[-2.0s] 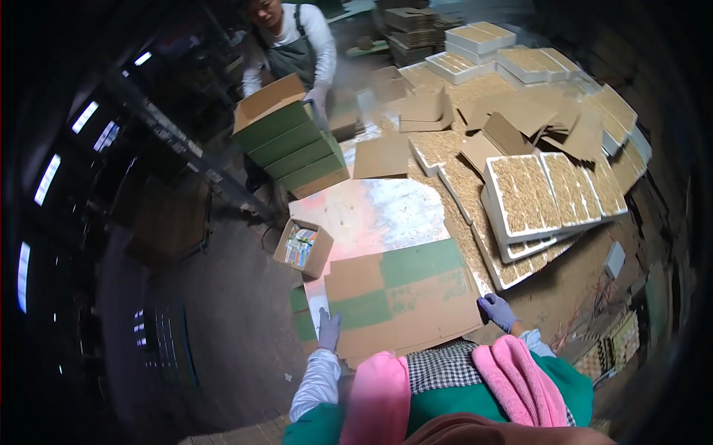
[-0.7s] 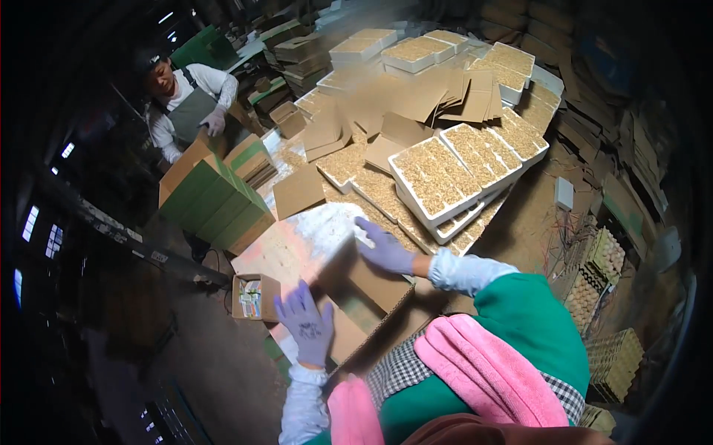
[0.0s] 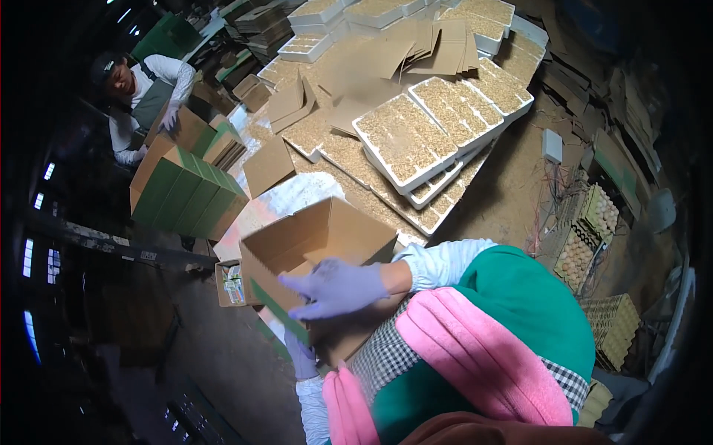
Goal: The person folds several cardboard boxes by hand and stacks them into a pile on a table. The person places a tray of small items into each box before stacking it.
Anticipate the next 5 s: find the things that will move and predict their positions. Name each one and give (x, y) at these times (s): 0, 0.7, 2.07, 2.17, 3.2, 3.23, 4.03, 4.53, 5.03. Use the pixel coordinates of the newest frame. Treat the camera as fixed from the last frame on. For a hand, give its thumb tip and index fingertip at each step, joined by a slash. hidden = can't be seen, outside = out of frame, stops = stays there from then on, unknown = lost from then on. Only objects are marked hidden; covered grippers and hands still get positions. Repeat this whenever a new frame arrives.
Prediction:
green and brown cardboard box: (317, 273) (332, 284) (364, 245) (364, 247) (369, 262) (369, 262) (369, 262) (369, 262) (353, 260)
white foam tray of husks: (403, 139) (402, 138) (360, 254) (360, 256) (367, 264) (367, 264) hidden hidden hidden
small cardboard box of cards: (234, 284) (234, 284) (235, 284) (237, 295) (274, 345) (277, 348) (270, 347) stops
cardboard liner sheet: hidden hidden (323, 147) (323, 147) (367, 108) (362, 108) (311, 270) (339, 267) (348, 264)
left hand: (264, 331)/(256, 322) (293, 313)/(270, 296) (258, 294)/(249, 294) (256, 305)/(250, 306) (274, 347)/(271, 349) (274, 346)/(271, 348) (299, 307)/(279, 293) (345, 291)/(337, 277) (338, 279)/(315, 284)
right hand: (299, 315)/(297, 283) (429, 154)/(424, 161) (374, 219)/(362, 195) (369, 227)/(355, 203) (366, 123)/(371, 111) (363, 122)/(370, 111) (325, 221)/(318, 189) (368, 236)/(357, 228) (375, 257)/(355, 231)

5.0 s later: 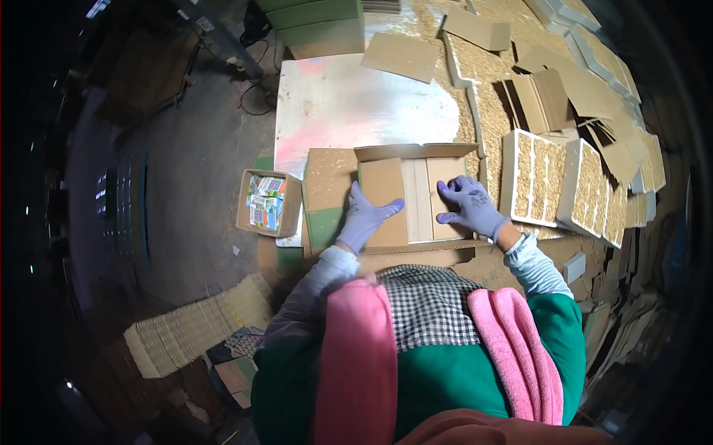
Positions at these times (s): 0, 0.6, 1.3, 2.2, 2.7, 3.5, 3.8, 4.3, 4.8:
green and brown cardboard box: (418, 198) (350, 95) (317, 98) stops
green and brown cardboard box: hidden (378, 205) (394, 211) (417, 215) (375, 186) (394, 208) (409, 203) (364, 206) (421, 212)
white foam tray of husks: (585, 189) (585, 189) (585, 189) (585, 189) (585, 189) (575, 190) (561, 199) (425, 205) (424, 214)
cardboard liner sheet: (417, 200) (345, 92) (303, 94) stops
left hand: (394, 202)/(362, 182) (337, 247)/(325, 224) (325, 260)/(309, 231) (386, 224)/(389, 198) (314, 193)/(313, 173) (325, 200)/(310, 170) (344, 193)/(326, 164) (369, 183)/(357, 156) (279, 189)/(267, 191)
right hand: (446, 219)/(449, 181) (389, 106)/(391, 91) (502, 221)/(494, 192) (498, 221)/(517, 193) (434, 218)/(436, 189) (578, 219)/(573, 214) (579, 238)/(574, 221) (478, 197)/(490, 160) (474, 197)/(480, 174)

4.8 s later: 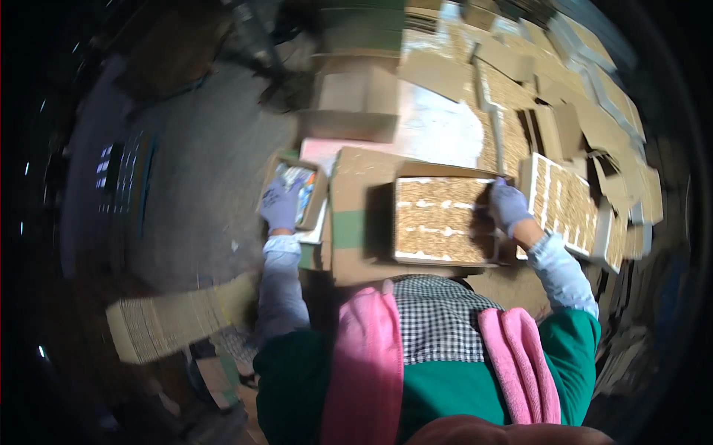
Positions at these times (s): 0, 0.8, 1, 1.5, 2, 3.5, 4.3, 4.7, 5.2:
green and brown cardboard box: (451, 217) (451, 217) (451, 217) (451, 217) (451, 217) (347, 87) stops
green and brown cardboard box: hidden hidden hidden hidden hidden (372, 213) (372, 213) (390, 188) (384, 198)
cardboard liner sheet: hidden (548, 122) (560, 107) (454, 221) (451, 212) (333, 82) (335, 75) stops
left hand: (301, 184)/(286, 185) (441, 228)/(438, 212) (420, 211)/(410, 177) (414, 214)/(397, 163) (427, 257)/(444, 217) (294, 112)/(307, 109) (349, 271)/(343, 245) (365, 209)/(361, 179) (411, 205)/(415, 163)
right hand: (491, 208)/(498, 187) (536, 129)/(547, 125) (550, 122)/(549, 118) (486, 237)/(486, 205) (481, 244)/(470, 210) (378, 87)/(387, 73) (457, 266)/(478, 234) (502, 179)/(495, 159) (470, 180)/(490, 153)

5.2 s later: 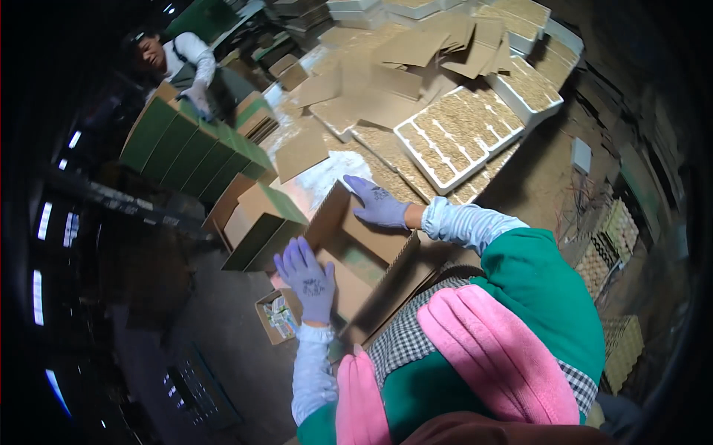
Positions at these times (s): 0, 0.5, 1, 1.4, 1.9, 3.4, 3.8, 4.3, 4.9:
green and brown cardboard box: (356, 258) (340, 268) (344, 280) (345, 281) (370, 255) (353, 246) (353, 246) (353, 246) (338, 222)
white foam tray of husks: (443, 145) (443, 145) (443, 145) (434, 145) (390, 178) (356, 246) hidden hidden hidden
cardboard liner sheet: hidden hidden hidden hidden hidden (348, 93) (352, 248) (354, 249) (334, 226)
left hand: (336, 263)/(308, 240) (318, 287)/(296, 269) (310, 309)/(293, 298) (314, 305)/(289, 296) (314, 261)/(300, 257) (342, 270)/(333, 263) (347, 264)/(332, 249) (329, 274)/(317, 264) (307, 259)/(290, 247)
right hand: (362, 207)/(357, 175) (374, 231)/(372, 219) (377, 258)/(368, 244) (458, 149)/(475, 161) (428, 153)/(434, 135) (374, 84)/(371, 73) (385, 229)/(378, 231) (383, 218)/(373, 206) (374, 195)/(369, 188)

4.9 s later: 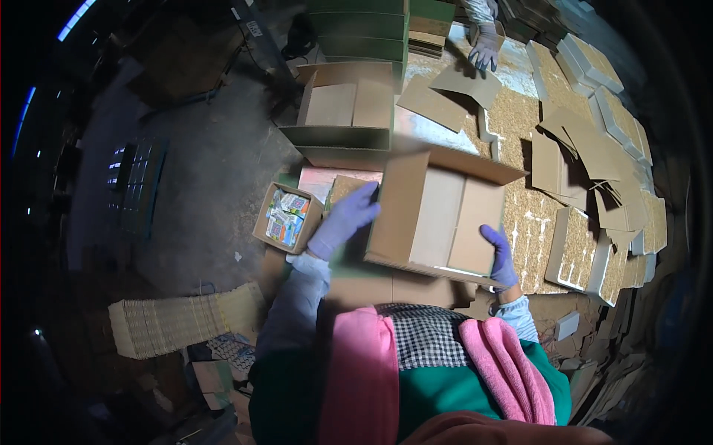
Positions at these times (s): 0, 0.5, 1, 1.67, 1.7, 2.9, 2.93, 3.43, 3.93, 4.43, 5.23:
green and brown cardboard box: (440, 214) (335, 87) stops
green and brown cardboard box: hidden (397, 245) (397, 245) (441, 223) (439, 220) (409, 229) (401, 228) (387, 253) (392, 242) (423, 292) (436, 244)
white foam tray of husks: (529, 239) (529, 239) (529, 239) (529, 239) (529, 239) (529, 239) (529, 239) (517, 253) (527, 257) (455, 249) (433, 243)
cardboard liner sheet: (438, 217) (319, 82) stops
left hand: (372, 205)/(362, 174) (322, 143)/(312, 127) (352, 299)/(348, 273) (368, 233)/(343, 197) (382, 231)/(358, 190) (320, 224)/(314, 200) (312, 223)/(308, 202) (328, 240)/(312, 216) (336, 224)/(324, 204) (401, 206)/(393, 186) (288, 199)/(282, 201)
right hand: (484, 226)/(478, 208) (383, 91)/(385, 84) (452, 300)/(471, 258) (509, 191)/(500, 172) (499, 187)/(489, 169) (393, 267)/(401, 232) (371, 273)/(377, 239) (533, 283)/(532, 284) (544, 288)/(545, 276) (502, 243)/(509, 226) (446, 243)/(450, 231)

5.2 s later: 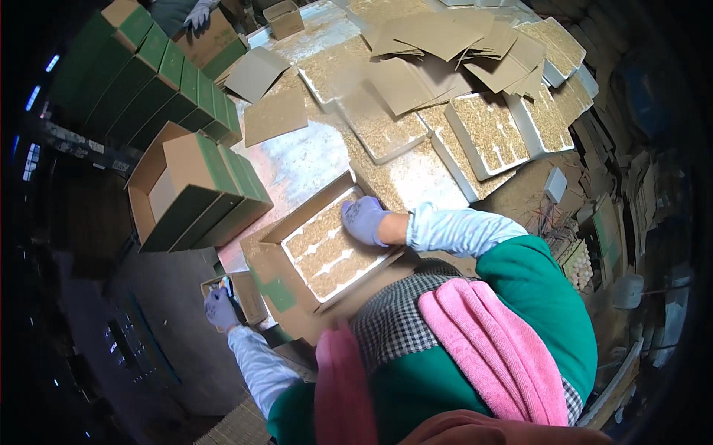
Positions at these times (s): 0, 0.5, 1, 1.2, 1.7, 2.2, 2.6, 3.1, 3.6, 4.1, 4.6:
green and brown cardboard box: (329, 245) (329, 245) (329, 245) (329, 245) (338, 249) (256, 97) (152, 176) (143, 187) stops
green and brown cardboard box: hidden hidden hidden hidden hidden (317, 261) (317, 261) (317, 261) (305, 267) (319, 234) (320, 247)
cardboard liner sheet: (399, 85) (395, 76) (331, 250) (335, 245) (342, 245) (236, 107) (143, 183) (134, 191) stops
small colorful card: (225, 288) (339, 242) hidden hidden hidden hidden hidden hidden hidden hidden hidden
left hand: (222, 289)/(222, 294) (322, 265)/(312, 254) (332, 272)/(316, 241) (333, 272)/(322, 247) (319, 258)/(292, 257) (151, 240)/(132, 249) (175, 229)/(164, 225) (312, 320)/(292, 304) (263, 318)/(247, 291) (309, 257)/(270, 217) (322, 263)/(302, 242)
right hand: (352, 231)/(351, 217) (385, 96)/(391, 82) (377, 238)/(360, 206) (386, 235)/(370, 218) (370, 220)/(363, 173) (333, 79)/(318, 82) (176, 158)/(179, 144) (396, 258)/(394, 216) (374, 221)/(355, 183) (330, 214)/(331, 157) (354, 193)/(352, 176)

